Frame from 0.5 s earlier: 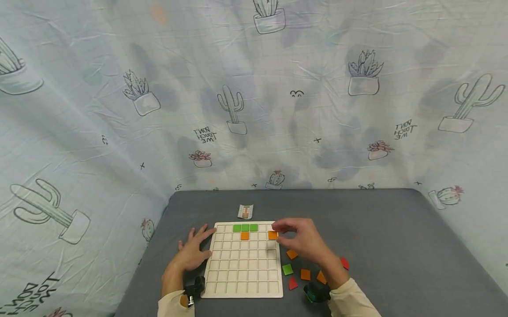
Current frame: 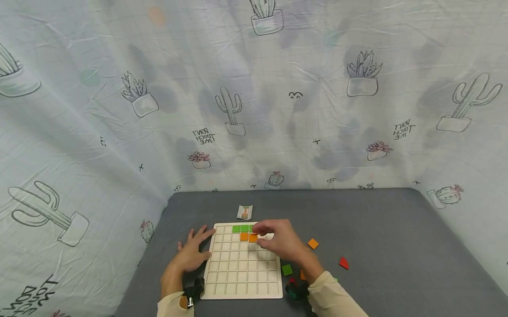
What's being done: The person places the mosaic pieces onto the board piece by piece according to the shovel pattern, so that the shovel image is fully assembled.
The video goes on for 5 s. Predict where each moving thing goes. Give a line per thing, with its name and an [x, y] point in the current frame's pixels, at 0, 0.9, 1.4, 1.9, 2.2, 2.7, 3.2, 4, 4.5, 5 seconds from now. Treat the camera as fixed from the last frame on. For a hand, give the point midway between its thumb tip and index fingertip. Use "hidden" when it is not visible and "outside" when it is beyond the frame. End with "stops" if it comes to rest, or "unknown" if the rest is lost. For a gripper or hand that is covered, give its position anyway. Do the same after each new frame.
orange square tile: [253, 238] [245, 245] stops
right hand: [251, 238] [242, 245] [241, 245] [240, 246] [243, 245] [265, 248] [292, 245] [310, 245] [310, 245] [303, 241]

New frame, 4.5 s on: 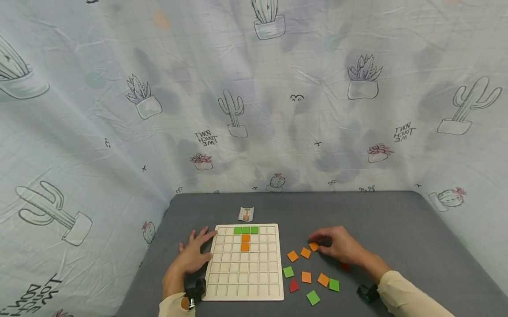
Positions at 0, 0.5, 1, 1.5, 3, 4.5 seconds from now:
orange square tile: [314, 247] [306, 240] [280, 242] [262, 238] [245, 254] [244, 255]
right hand: [312, 247] [304, 242] [278, 242] [260, 239] [240, 254] [273, 252]

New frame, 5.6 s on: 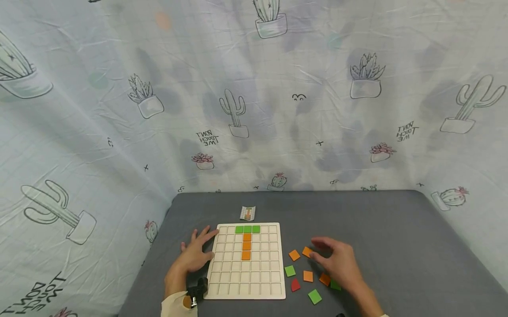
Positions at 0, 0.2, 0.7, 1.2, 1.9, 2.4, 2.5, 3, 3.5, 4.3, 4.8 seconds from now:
orange square tile: [307, 252] [307, 252] [307, 252] [306, 252] [286, 246] [262, 251] [258, 253] [249, 262] [247, 264] stops
right hand: [309, 250] [308, 250] [306, 254] [305, 253] [285, 247] [260, 253] [256, 255] [246, 263] [243, 265] stops

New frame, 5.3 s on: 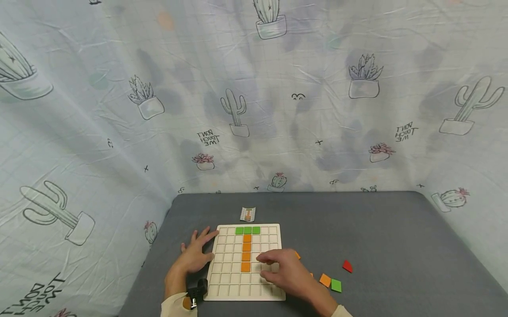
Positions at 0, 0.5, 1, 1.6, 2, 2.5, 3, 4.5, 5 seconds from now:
orange square tile: [325, 280] [325, 280] [325, 280] [325, 280] [325, 280] [325, 280] [324, 280] [289, 255] [275, 255]
right hand: [256, 270] [282, 273] [306, 271] [321, 280] [322, 283] [323, 285] [322, 286] [288, 258] [275, 258]

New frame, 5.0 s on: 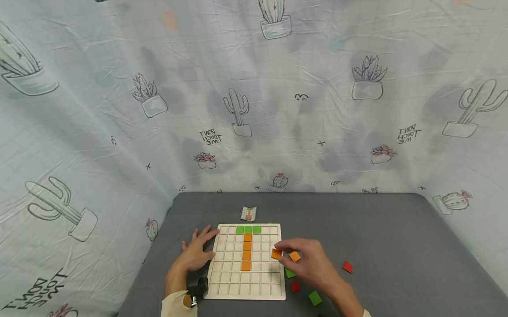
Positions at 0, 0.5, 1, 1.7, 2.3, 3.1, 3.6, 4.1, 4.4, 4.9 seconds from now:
orange square tile: [276, 254] [266, 258] [256, 264] [250, 270] [247, 275] stops
right hand: [276, 258] [265, 261] [254, 266] [247, 273] [243, 277] [240, 279] [240, 278] [251, 280] [267, 277] [295, 272]

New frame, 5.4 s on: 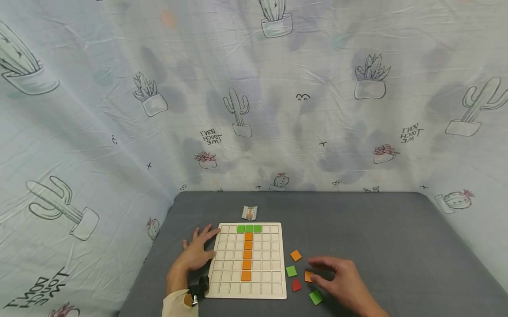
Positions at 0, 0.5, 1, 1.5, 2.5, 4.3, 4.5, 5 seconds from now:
orange square tile: [309, 276] [309, 276] [309, 276] [309, 276] [299, 260] [262, 261] [261, 263] [258, 264]
right hand: [307, 274] [307, 277] [306, 280] [305, 280] [297, 263] [259, 262] [257, 264] [254, 266]

